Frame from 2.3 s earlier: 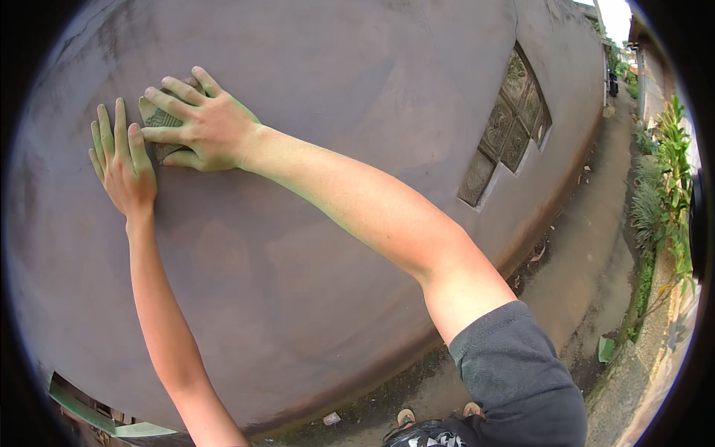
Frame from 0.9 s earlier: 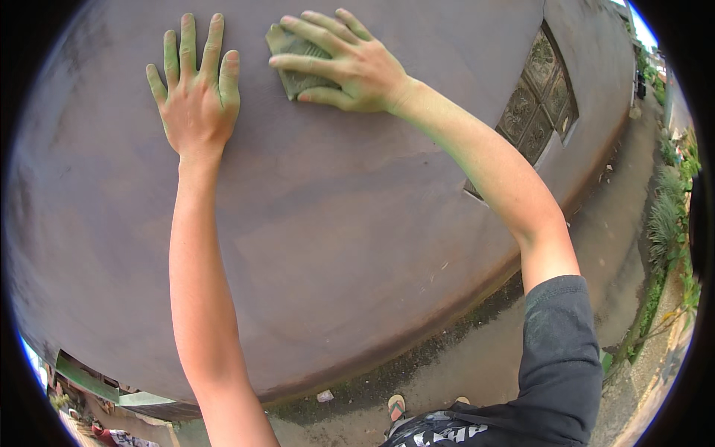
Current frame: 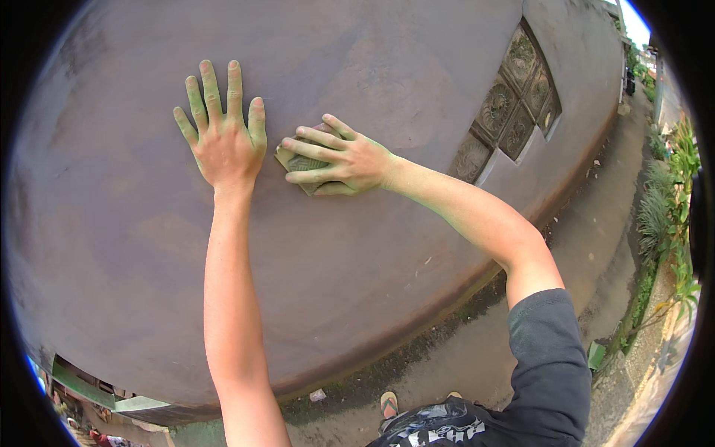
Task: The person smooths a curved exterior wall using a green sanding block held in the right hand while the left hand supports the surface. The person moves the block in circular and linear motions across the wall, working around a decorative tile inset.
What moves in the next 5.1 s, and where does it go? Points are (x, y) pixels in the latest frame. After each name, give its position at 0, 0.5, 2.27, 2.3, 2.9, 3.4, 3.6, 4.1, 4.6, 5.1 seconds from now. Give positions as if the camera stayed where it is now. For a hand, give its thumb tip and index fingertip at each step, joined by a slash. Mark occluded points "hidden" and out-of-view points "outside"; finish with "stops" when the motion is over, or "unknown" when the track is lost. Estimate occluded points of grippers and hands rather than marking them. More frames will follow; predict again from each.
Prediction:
green sanding block: (307, 162) (335, 84) (255, 53) (279, 26) outside outside outside (481, 7) (297, 57) outside
left hand: (256, 99)/(237, 63) (261, 105)/(235, 68) (210, 121)/(184, 87) (208, 122)/(183, 88) (216, 116)/(184, 86) (180, 117)/(140, 101) (206, 83)/(170, 60) (223, 69)/(186, 42) (198, 80)/(175, 52) (210, 77)/(180, 47)
right hand: (305, 177)/(281, 154) (314, 118)/(308, 77) (261, 61)/(252, 17) (269, 58)/(258, 14) (245, 13)/outside outside (217, 19)/outside outside (289, 98)/(273, 65) outside

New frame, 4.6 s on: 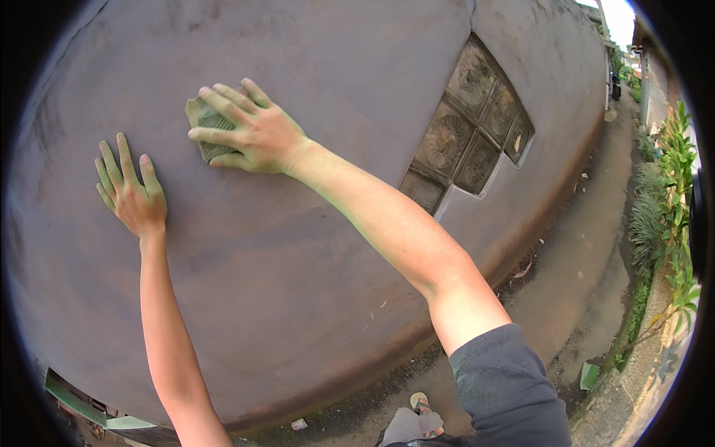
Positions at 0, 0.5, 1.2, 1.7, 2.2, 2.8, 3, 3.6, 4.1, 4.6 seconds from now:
green sanding block: (218, 126) (408, 4) outside (212, 100) (325, 148) (333, 110) (343, 82) (339, 98) (317, 139) (271, 99)
left hand: (141, 154)/(120, 131) (150, 151)/(122, 128) (176, 129)/(149, 103) (159, 103)/(138, 77) (284, 101)/(285, 64) (279, 141)/(262, 106) (279, 144)/(267, 109) (273, 152)/(263, 120) (270, 150)/(257, 114) (238, 142)/(219, 111)
right hand: (216, 166)/(196, 139) outside outside (215, 134)/(196, 108) (314, 178)/(300, 153) (317, 140)/(307, 108) (350, 112)/(334, 88) (343, 128)/(328, 102) (328, 165)/(303, 151) (257, 137)/(246, 101)

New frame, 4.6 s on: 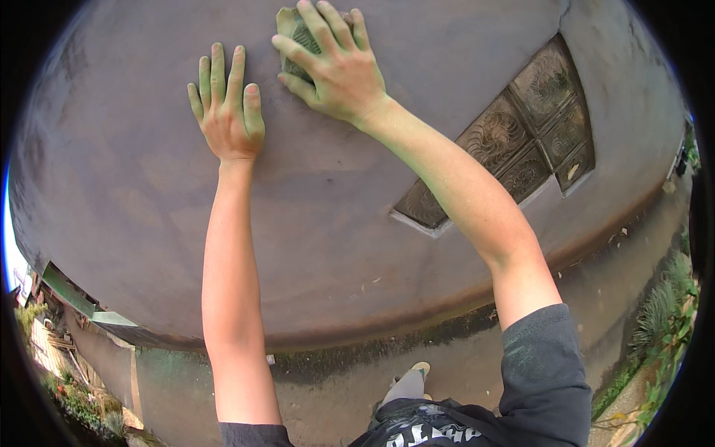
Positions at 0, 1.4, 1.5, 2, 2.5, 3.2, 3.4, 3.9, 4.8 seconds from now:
green sanding block: (305, 42) (328, 166) (328, 73) (315, 67) (311, 53) (304, 4) (299, 102) (292, 124) (275, 149)
left hand: (259, 81)/(244, 47) (269, 122)/(246, 89) (270, 124)/(246, 90) (269, 125)/(247, 91) (261, 125)/(248, 90) (268, 125)/(259, 89) (259, 126)/(258, 89) (240, 119)/(230, 86) (234, 120)/(229, 86)
right hand: (283, 79)/(275, 41) (343, 183)/(320, 179) (337, 98)/(317, 78) (325, 91)/(304, 69) (320, 80)/(296, 58) (279, 25)/outside (316, 127)/(290, 118) (304, 146)/(290, 133) (284, 170)/(253, 165)

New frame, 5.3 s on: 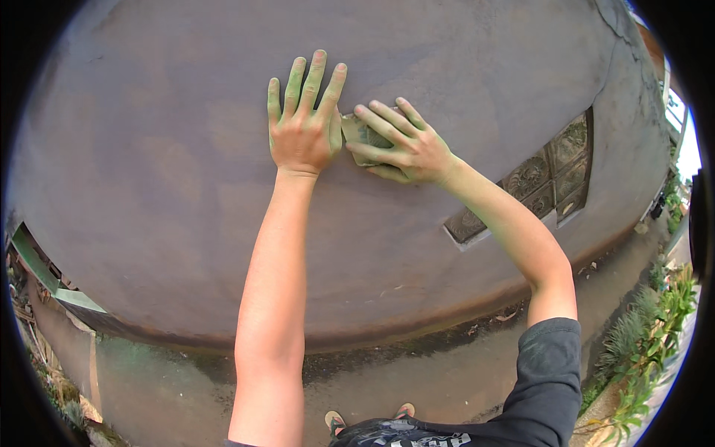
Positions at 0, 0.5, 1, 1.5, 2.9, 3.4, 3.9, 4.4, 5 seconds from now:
green sanding block: (370, 136) (355, 113) (360, 100) (365, 50) (331, 108) (338, 148) (347, 163) (333, 188) (344, 150)
left hand: (324, 102)/(345, 64) (308, 87)/(295, 51) (320, 75)/(317, 31) (310, 36)/outside (287, 37)/(290, 1) (302, 51)/(295, 11) (309, 109)/(296, 66) (303, 117)/(294, 77) (289, 141)/(303, 102)
right hand: (362, 162)/(343, 146) (357, 123)/(344, 100) (367, 111)/(353, 89) (372, 75)/(349, 46) (331, 144)/(311, 119) (345, 165)/(325, 152) (342, 185)/(329, 171) (337, 205)/(321, 195) (353, 174)/(333, 160)

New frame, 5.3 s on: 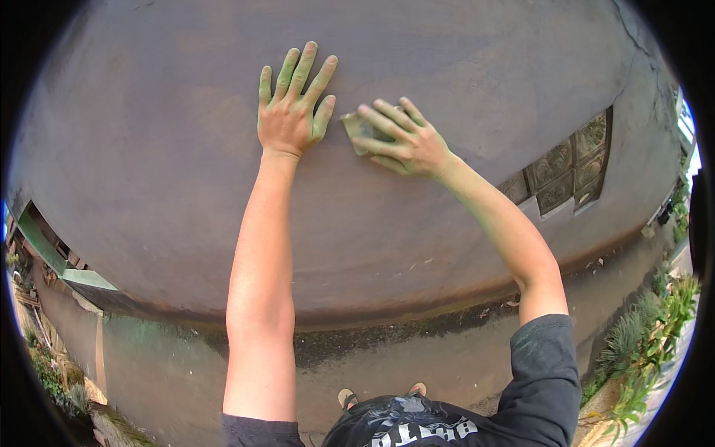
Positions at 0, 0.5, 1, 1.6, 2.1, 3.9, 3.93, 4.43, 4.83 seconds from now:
green sanding block: (370, 131) (353, 166) (364, 162) (427, 53) (370, 122) (403, 27) (432, 10) (461, 1) outside
right hand: (369, 151)/(354, 135) (361, 174)/(343, 164) (374, 167)/(357, 161) (405, 75)/(412, 45) (371, 138)/(362, 115) (377, 65)/(361, 37) (392, 48)/(388, 18) (427, 10)/outside (381, 13)/outside

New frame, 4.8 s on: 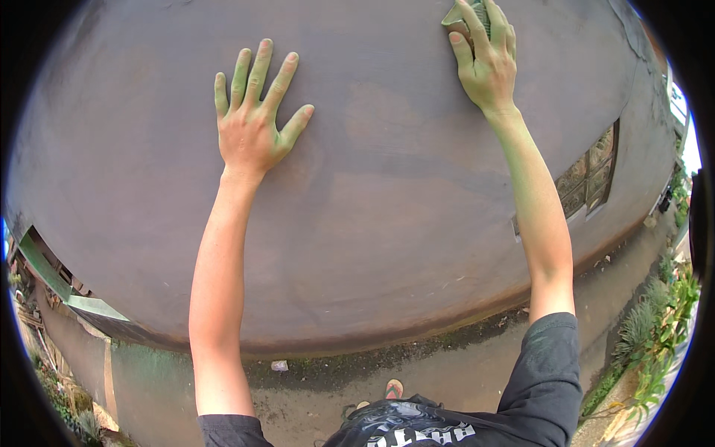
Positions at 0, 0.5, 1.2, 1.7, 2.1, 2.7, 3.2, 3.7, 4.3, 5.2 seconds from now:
green sanding block: (469, 19) (421, 7) (314, 182) (341, 203) (382, 193) (494, 104) (570, 84) (556, 59) (533, 27) (576, 74)
left hand: (313, 104)/(306, 57) (283, 107)/(270, 67) (261, 134)/(259, 98) (257, 132)/(244, 98) (257, 139)/(220, 115) (386, 115)/(384, 72) (475, 93)/(485, 57) (486, 87)/(495, 53) (482, 73)/(480, 37) (506, 87)/(518, 59)
right hand: (443, 45)/(446, 18) (376, 33)/(372, 2) (321, 187)/(292, 189) (348, 200)/(327, 198) (394, 181)/(377, 174) (481, 124)/(483, 106) (549, 73)/(555, 53) (568, 38)/(580, 26) (536, 31)/(545, 10) (562, 62)/(569, 50)

